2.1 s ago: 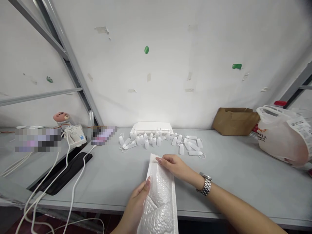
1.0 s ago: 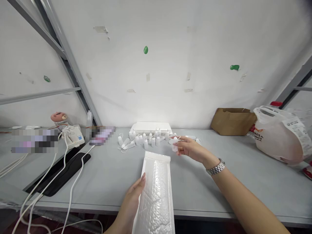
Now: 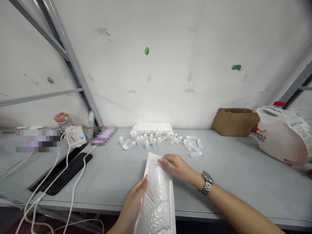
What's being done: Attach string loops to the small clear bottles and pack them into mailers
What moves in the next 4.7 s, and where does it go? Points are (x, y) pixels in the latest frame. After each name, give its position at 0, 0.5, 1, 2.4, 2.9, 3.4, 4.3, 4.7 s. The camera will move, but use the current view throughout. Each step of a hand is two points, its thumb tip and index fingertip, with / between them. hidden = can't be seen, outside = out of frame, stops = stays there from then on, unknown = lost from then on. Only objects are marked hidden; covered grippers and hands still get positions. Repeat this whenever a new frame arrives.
white bubble mailer: (157, 196) (156, 196) (158, 194) (211, 121) (205, 131) (203, 132) stops
left hand: (147, 176)/(150, 176) (146, 176)/(149, 175) (145, 175)/(148, 176) (142, 172)/(148, 167) (143, 171)/(147, 166) (144, 175)/(148, 168) stops
right hand: (159, 160)/(161, 169) (158, 166)/(160, 174) (161, 159)/(157, 160) (221, 113)/(222, 115) (186, 129)/(184, 130) (188, 128)/(188, 130) (166, 127)/(172, 132) (164, 127)/(170, 130)

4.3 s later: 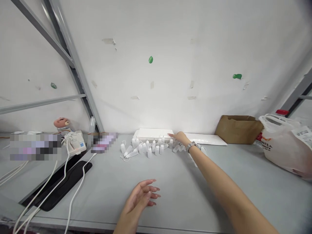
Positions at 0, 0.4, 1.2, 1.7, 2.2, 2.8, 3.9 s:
white bubble mailer: (154, 133) (154, 133) (153, 128) (152, 129) (155, 128) (147, 196) (153, 208)
left hand: (149, 189)/(153, 181) (151, 189)/(154, 181) (151, 189)/(154, 182) (151, 189)/(154, 182) (152, 191)/(155, 183) (122, 170)/(140, 166) (147, 185)/(150, 177)
right hand: (169, 134)/(174, 139) (166, 134)/(172, 136) (167, 126)/(169, 128) (168, 129)/(170, 129) (174, 127)/(177, 128) (176, 228)/(170, 228) (167, 140)/(167, 142)

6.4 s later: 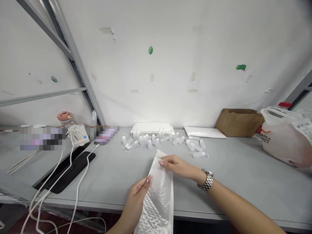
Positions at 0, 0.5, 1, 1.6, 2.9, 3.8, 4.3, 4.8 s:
small clear bottle: (176, 141) (176, 141) (175, 142) (176, 137) (165, 156) hidden hidden hidden
small clear bottle: (181, 140) hidden hidden hidden hidden (180, 142) (177, 139) (156, 150)
left hand: (152, 175)/(158, 175) (144, 172)/(146, 170) (143, 171)/(146, 170) (142, 170)/(145, 169) (148, 173)/(152, 170) (145, 172)/(150, 171) (144, 172)/(148, 170) (148, 174)/(153, 171)
right hand: (161, 158)/(165, 169) (181, 144)/(174, 141) (173, 144)/(173, 144) (177, 143)/(176, 136) (163, 150)/(167, 146) (180, 141)/(182, 141) (178, 137)/(178, 127) (161, 154)/(158, 149)

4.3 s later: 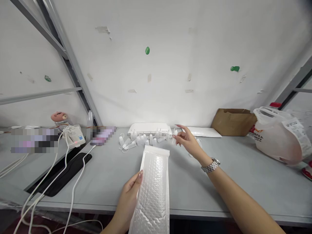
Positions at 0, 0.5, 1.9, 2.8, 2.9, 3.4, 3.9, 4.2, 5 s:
white bubble mailer: (153, 192) (154, 192) (152, 194) (225, 106) (217, 111) (204, 128) (201, 128) stops
white bubble mailer: (150, 127) (150, 127) (150, 127) (150, 127) (150, 127) (150, 127) (150, 127) (147, 126) (134, 163)
small clear bottle: (174, 138) (153, 150) hidden hidden hidden hidden hidden hidden hidden
left hand: (142, 172)/(145, 170) (146, 174)/(150, 171) (143, 171)/(147, 169) (141, 170)/(144, 165) (143, 171)/(145, 166) (140, 169)/(142, 164) (141, 172)/(144, 165) (139, 170)/(142, 165) (115, 164)/(138, 157)
right hand: (175, 137)/(175, 127) (158, 154)/(155, 149) (159, 155)/(151, 151) (242, 102)/(245, 97) (220, 111)/(219, 107) (185, 131)/(187, 132) (164, 126)/(169, 130) (161, 128)/(166, 129) (162, 184)/(157, 187)

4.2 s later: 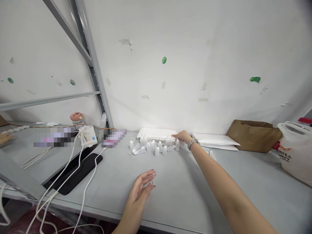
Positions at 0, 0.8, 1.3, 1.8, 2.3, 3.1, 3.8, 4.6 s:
white bubble mailer: (158, 133) (154, 174) (166, 202) (165, 199) (168, 203) (168, 206) (169, 207) (168, 204)
small clear bottle: hidden hidden hidden (170, 148) (179, 151) (175, 158) (172, 161) hidden
left hand: (151, 179)/(153, 174) (128, 171)/(150, 165) (159, 186)/(162, 183) (160, 189)/(162, 187) (163, 188)/(168, 185) (165, 191)/(166, 183) (164, 190)/(165, 178) (161, 185)/(162, 177)
right hand: (171, 135)/(176, 137) (178, 200)/(173, 203) (182, 139)/(182, 135) (171, 135)/(171, 137) (190, 147)/(187, 146) (184, 151)/(181, 152) (175, 154)/(173, 166) (197, 156)/(198, 156)

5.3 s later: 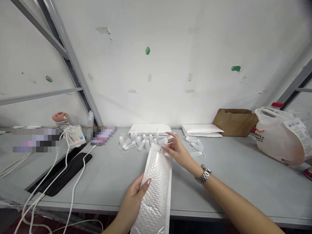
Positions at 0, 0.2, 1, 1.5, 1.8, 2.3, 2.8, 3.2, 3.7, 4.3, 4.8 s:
white bubble mailer: (154, 190) (154, 190) (152, 190) (154, 191) (154, 192) (156, 191) (154, 193) (155, 192) (154, 191) (154, 192) (160, 195)
small clear bottle: (164, 142) (162, 150) hidden hidden hidden hidden hidden hidden hidden hidden hidden
small clear bottle: (196, 154) (196, 154) (196, 155) (196, 156) (177, 145) (166, 152) hidden hidden hidden hidden hidden
left hand: (151, 178)/(155, 171) (151, 177)/(155, 170) (150, 177)/(153, 169) (150, 177)/(152, 169) (152, 177)/(154, 171) (154, 179)/(156, 170) (151, 177)/(152, 169) (151, 177)/(154, 169) (150, 177)/(152, 169) (147, 175)/(149, 167) (153, 179)/(157, 173)
right hand: (164, 147)/(165, 135) (163, 150)/(162, 140) (178, 148)/(174, 145) (194, 154)/(192, 155) (179, 137)/(176, 136) (166, 147)/(163, 151) (164, 151)/(160, 151) (168, 146)/(163, 148) (163, 151)/(166, 164) (162, 155)/(157, 149) (161, 154)/(159, 150)

